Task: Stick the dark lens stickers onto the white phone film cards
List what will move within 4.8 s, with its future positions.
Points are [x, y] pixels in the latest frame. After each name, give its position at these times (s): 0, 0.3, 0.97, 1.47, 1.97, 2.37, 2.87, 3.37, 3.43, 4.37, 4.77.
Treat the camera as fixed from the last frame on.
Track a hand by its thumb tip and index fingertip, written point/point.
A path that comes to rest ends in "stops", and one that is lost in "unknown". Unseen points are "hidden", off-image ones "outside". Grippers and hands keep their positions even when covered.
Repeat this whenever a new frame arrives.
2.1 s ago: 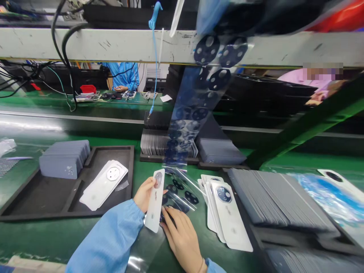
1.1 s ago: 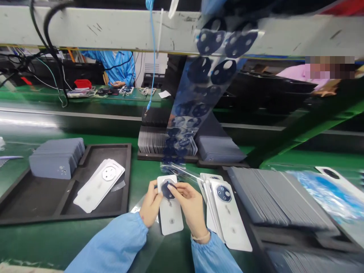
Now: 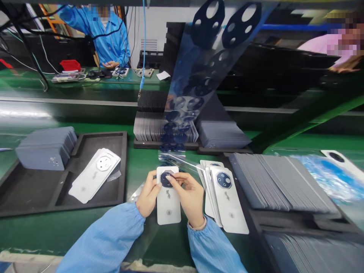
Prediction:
white phone film card: [168, 196] [168, 196] [168, 203] [203, 203] [229, 204] stops
white phone film card: [96, 176] [96, 176] [96, 176] [96, 176] [96, 173] [93, 173] [119, 183] [128, 187] [129, 187] stops
dark round lens sticker: [167, 179] [166, 179] [168, 185] [202, 186] [224, 186] stops
left hand: [164, 180]/[163, 174] [164, 181]/[164, 174] [175, 189]/[165, 181] [139, 165]/[140, 160] [108, 167]/[97, 162] [97, 158]/[92, 158] [119, 161]/[118, 160] [130, 163]/[130, 162] [131, 163]/[131, 162] [134, 165]/[134, 164] [134, 164]/[133, 164]
right hand: [169, 177]/[171, 176] [168, 177]/[170, 177] [174, 175]/[172, 173] [212, 189]/[213, 175] [184, 193]/[184, 176] [143, 196]/[147, 181] [149, 194]/[144, 189] [149, 193]/[147, 186] [149, 193]/[146, 189] [148, 194]/[144, 192] [150, 197]/[142, 195]

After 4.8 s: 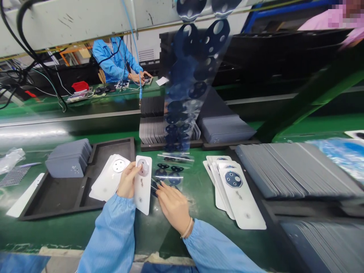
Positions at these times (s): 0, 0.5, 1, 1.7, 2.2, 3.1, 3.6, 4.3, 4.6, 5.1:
white phone film card: [143, 185] [143, 184] [170, 191] [173, 193] [173, 193] [176, 198] [196, 200] [241, 195] stops
dark round lens sticker: [156, 187] [159, 202] [170, 176] [172, 178] [172, 178] [173, 181] [191, 184] [233, 177] stops
left hand: [143, 164]/[143, 164] [142, 163]/[141, 164] [164, 174]/[162, 173] [167, 177]/[166, 174] [167, 178]/[166, 174] [177, 184]/[162, 181] [148, 168]/[153, 176] [122, 167]/[112, 161] [125, 170]/[111, 161] [120, 169]/[109, 162]
right hand: [161, 194]/[154, 193] [163, 202]/[166, 202] [172, 175]/[174, 173] [172, 176]/[174, 175] [172, 175]/[175, 175] [176, 172]/[174, 174] [194, 186]/[195, 167] [176, 193]/[175, 176] [177, 191]/[177, 177] [180, 190]/[175, 189]

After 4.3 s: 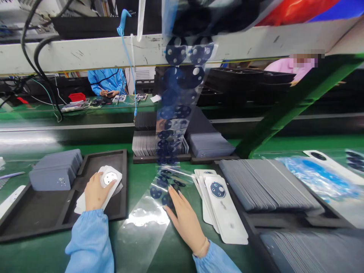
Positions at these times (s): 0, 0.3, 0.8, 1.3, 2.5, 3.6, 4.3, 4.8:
white phone film card: [101, 190] [103, 189] [101, 189] [105, 188] [161, 212] stops
dark round lens sticker: hidden hidden [168, 205] [168, 206] [160, 193] stops
left hand: [113, 179]/[103, 173] [116, 182]/[102, 172] [110, 181]/[100, 174] [100, 174]/[90, 175] [155, 191]/[154, 184] stops
right hand: [166, 207]/[165, 189] [166, 205]/[167, 191] [170, 204]/[165, 202] [165, 202]/[172, 202] [161, 188]/[166, 193] stops

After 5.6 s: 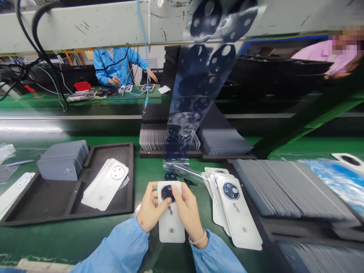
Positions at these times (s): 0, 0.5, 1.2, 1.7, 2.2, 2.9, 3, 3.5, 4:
white phone film card: [171, 212] [174, 216] [231, 201] [239, 209] stops
white phone film card: [107, 185] [107, 185] [107, 185] [107, 185] [108, 184] [137, 194] [135, 196] [140, 201] [144, 205]
dark round lens sticker: [169, 193] [172, 198] [229, 185] [233, 189] stops
dark round lens sticker: hidden hidden hidden hidden hidden [162, 186] [162, 186] [163, 188] [165, 202]
left hand: [173, 198]/[162, 188] [168, 193]/[162, 196] [114, 169]/[98, 163] [115, 172]/[106, 167] [121, 175]/[109, 164] [143, 180]/[143, 169] [143, 181]/[142, 169] [143, 183]/[151, 176] [145, 180]/[147, 179]
right hand: [173, 185]/[170, 188] [164, 205]/[170, 190] [223, 201]/[241, 187] [212, 213]/[215, 197] [158, 192]/[163, 175] [166, 189]/[162, 181] [166, 189]/[161, 182] [167, 190]/[165, 179] [160, 201]/[164, 197]

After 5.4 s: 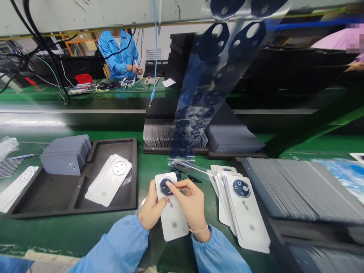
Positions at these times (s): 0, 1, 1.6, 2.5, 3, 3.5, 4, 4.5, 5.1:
white phone film card: [171, 206] [170, 206] [171, 208] [168, 203] [174, 203] [175, 203] [175, 203] [199, 203] [250, 211]
dark round lens sticker: [167, 187] [168, 187] [170, 190] [165, 183] [170, 189] [171, 190] [171, 190] [194, 189] [245, 190]
left hand: [169, 195]/[165, 179] [166, 190]/[166, 180] [170, 192]/[167, 185] [169, 195]/[163, 179] [169, 195]/[167, 183] [173, 200]/[169, 184] [173, 201]/[169, 184] [159, 187]/[155, 172] [121, 169]/[107, 163]
right hand: [168, 183]/[173, 187] [167, 186]/[175, 182] [171, 182]/[168, 183] [162, 214]/[170, 186] [173, 214]/[168, 197] [176, 217]/[170, 199] [177, 217]/[168, 198] [195, 213]/[200, 191] [209, 201]/[214, 184]

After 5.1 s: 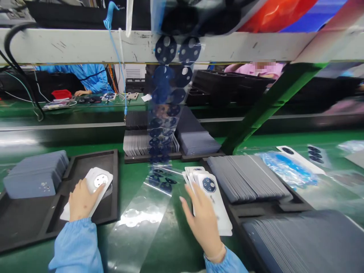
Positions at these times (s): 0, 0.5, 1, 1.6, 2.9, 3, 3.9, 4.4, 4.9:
white phone film card: [91, 193] [91, 193] [92, 188] [134, 218] [153, 211] [153, 210] [151, 212] [151, 214] [154, 220]
dark round lens sticker: hidden hidden [165, 192] [160, 187] [156, 195] [155, 195] [154, 196] [153, 197] [153, 202]
left hand: [102, 182]/[87, 178] [107, 185]/[91, 178] [105, 180]/[90, 173] [125, 204]/[153, 197] [150, 198]/[150, 188] [149, 198]/[150, 187] [150, 199]/[151, 188] [150, 199]/[150, 190] [158, 205]/[148, 201]
right hand: [182, 199]/[184, 183] [161, 193]/[164, 176] [164, 191]/[162, 184] [163, 193]/[160, 192] [155, 194]/[157, 193] stops

